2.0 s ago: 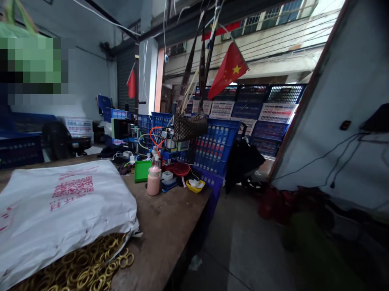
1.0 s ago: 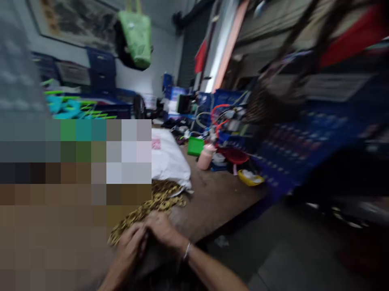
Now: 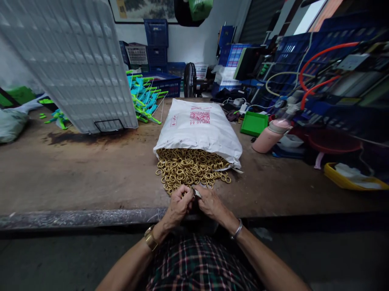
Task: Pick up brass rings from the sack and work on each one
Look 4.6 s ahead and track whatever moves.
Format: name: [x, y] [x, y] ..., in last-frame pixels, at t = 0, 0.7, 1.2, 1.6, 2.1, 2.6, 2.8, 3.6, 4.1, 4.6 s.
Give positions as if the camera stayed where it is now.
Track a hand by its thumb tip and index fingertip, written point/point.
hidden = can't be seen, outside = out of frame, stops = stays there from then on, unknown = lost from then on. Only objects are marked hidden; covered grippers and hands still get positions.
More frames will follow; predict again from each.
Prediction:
small trimming knife with pale handle: [197, 193] [199, 186] [201, 188] [199, 189] [199, 187] [195, 195] [194, 195] [200, 187] [192, 199] [191, 201]
brass ring: hidden [190, 190] [190, 190] [189, 191] [190, 192] [189, 193] [188, 192] [188, 196] [185, 198] [184, 202]
left hand: [194, 191]/[191, 198] [190, 190]/[190, 194] [188, 188]/[186, 193] [189, 191]/[188, 194] [191, 191]/[191, 196] [191, 191]/[189, 197] [189, 192]/[189, 198] [190, 197]/[189, 205] [187, 198]/[186, 204] [187, 204]/[186, 211]
right hand: [201, 197]/[193, 195] [193, 186]/[194, 195] [193, 188]/[193, 192] [191, 188]/[195, 196] [192, 186]/[195, 194] [199, 200]/[193, 199] [200, 200]/[193, 198] [201, 192]/[197, 191] [198, 205]/[191, 200] [199, 202]/[193, 198]

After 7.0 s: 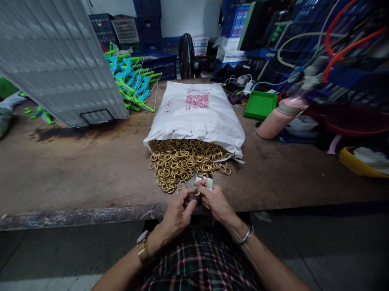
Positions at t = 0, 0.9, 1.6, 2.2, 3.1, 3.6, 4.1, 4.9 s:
small trimming knife with pale handle: [208, 184] [205, 184] [202, 184] [194, 191] [194, 194] [206, 171] [209, 172] [197, 181]
brass ring: [197, 192] [193, 190] [192, 188] [188, 189] [187, 192] [189, 195] [184, 190] hidden
left hand: [194, 201]/[197, 194] [193, 192]/[195, 197] [191, 189]/[191, 196] [189, 189]/[189, 196] [189, 193]/[189, 202] [190, 192]/[191, 194] [188, 186]/[188, 189] [188, 184]/[189, 188]
right hand: [197, 186]/[197, 186] [194, 185]/[195, 189] [197, 185]/[194, 189] [201, 196]/[192, 192] [200, 197]/[193, 193] [208, 174]/[205, 166] [206, 171]/[202, 171] [189, 180]/[193, 190]

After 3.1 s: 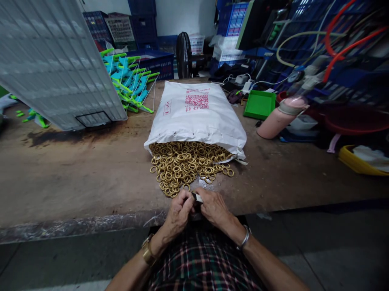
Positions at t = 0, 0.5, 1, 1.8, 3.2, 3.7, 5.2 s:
small trimming knife with pale handle: [198, 197] [210, 174] [212, 174] [201, 184] [204, 189] [210, 184] [201, 187]
brass ring: hidden hidden hidden [192, 187] [202, 200] [190, 204] hidden
left hand: [194, 199]/[194, 207] [195, 198]/[196, 199] [192, 191]/[193, 194] [193, 188]/[194, 193] [200, 200]/[201, 208] [193, 196]/[195, 198] [194, 193]/[193, 200]
right hand: [204, 200]/[196, 197] [211, 176]/[208, 169] [209, 174]/[205, 173] [193, 184]/[197, 194] [207, 192]/[203, 191] [209, 186]/[210, 183] [195, 188]/[198, 195]

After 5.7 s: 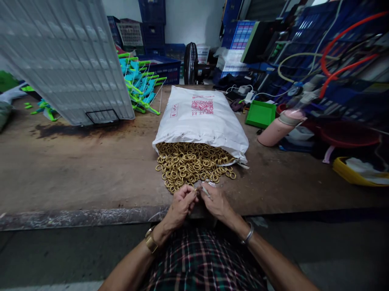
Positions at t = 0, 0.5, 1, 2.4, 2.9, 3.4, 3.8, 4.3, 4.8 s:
small trimming knife with pale handle: [205, 190] [198, 194] [209, 181] [203, 186] [202, 190] [197, 194] [206, 186] [218, 178] [219, 179]
brass ring: hidden hidden hidden [193, 190] [194, 191] [191, 191] [200, 201] [191, 196] [192, 191]
left hand: [197, 190]/[196, 198] [195, 192]/[193, 199] [195, 193]/[199, 203] [195, 191]/[194, 199] [193, 191]/[193, 199] [194, 192]/[192, 199] [199, 199]/[198, 208] [193, 194]/[194, 192] [197, 189]/[195, 194]
right hand: [202, 191]/[200, 196] [204, 200]/[197, 198] [209, 183]/[206, 179] [194, 186]/[196, 193] [199, 190]/[197, 195] [203, 199]/[196, 197] [208, 192]/[203, 189] [218, 179]/[217, 178] [215, 178]/[215, 183]

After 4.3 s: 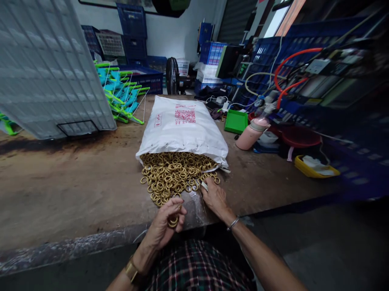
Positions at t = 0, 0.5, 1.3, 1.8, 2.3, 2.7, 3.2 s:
small trimming knife with pale handle: [204, 185] [205, 186] [193, 194] [191, 196] [192, 195] [191, 195] [184, 205]
left hand: [180, 205]/[181, 203] [183, 199]/[182, 205] [181, 200]/[180, 201] [182, 204]/[183, 208] [180, 204]/[184, 209] [180, 203]/[182, 211] [179, 203]/[179, 212]
right hand: [204, 186]/[203, 185] [201, 186]/[201, 190] [184, 197]/[182, 199] [182, 198]/[184, 205] [183, 197]/[187, 208] [184, 197]/[186, 207] [188, 209]/[183, 209]

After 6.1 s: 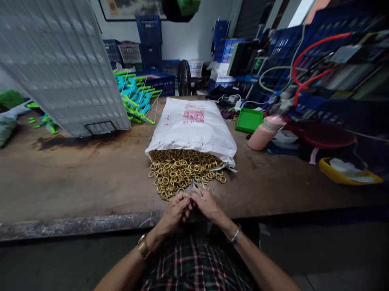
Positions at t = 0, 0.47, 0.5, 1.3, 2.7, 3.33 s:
small trimming knife with pale handle: [197, 190] [200, 197] [198, 199] [191, 204] [196, 190] [194, 194]
left hand: [191, 197]/[191, 205] [189, 196]/[188, 203] [188, 196]/[188, 203] [186, 200]/[186, 209] [184, 202]/[188, 195] [184, 202]/[185, 206]
right hand: [191, 192]/[193, 198] [195, 196]/[194, 200] [195, 199]/[194, 202] [197, 209]/[190, 203] [187, 196]/[189, 194] [187, 195]/[190, 206]

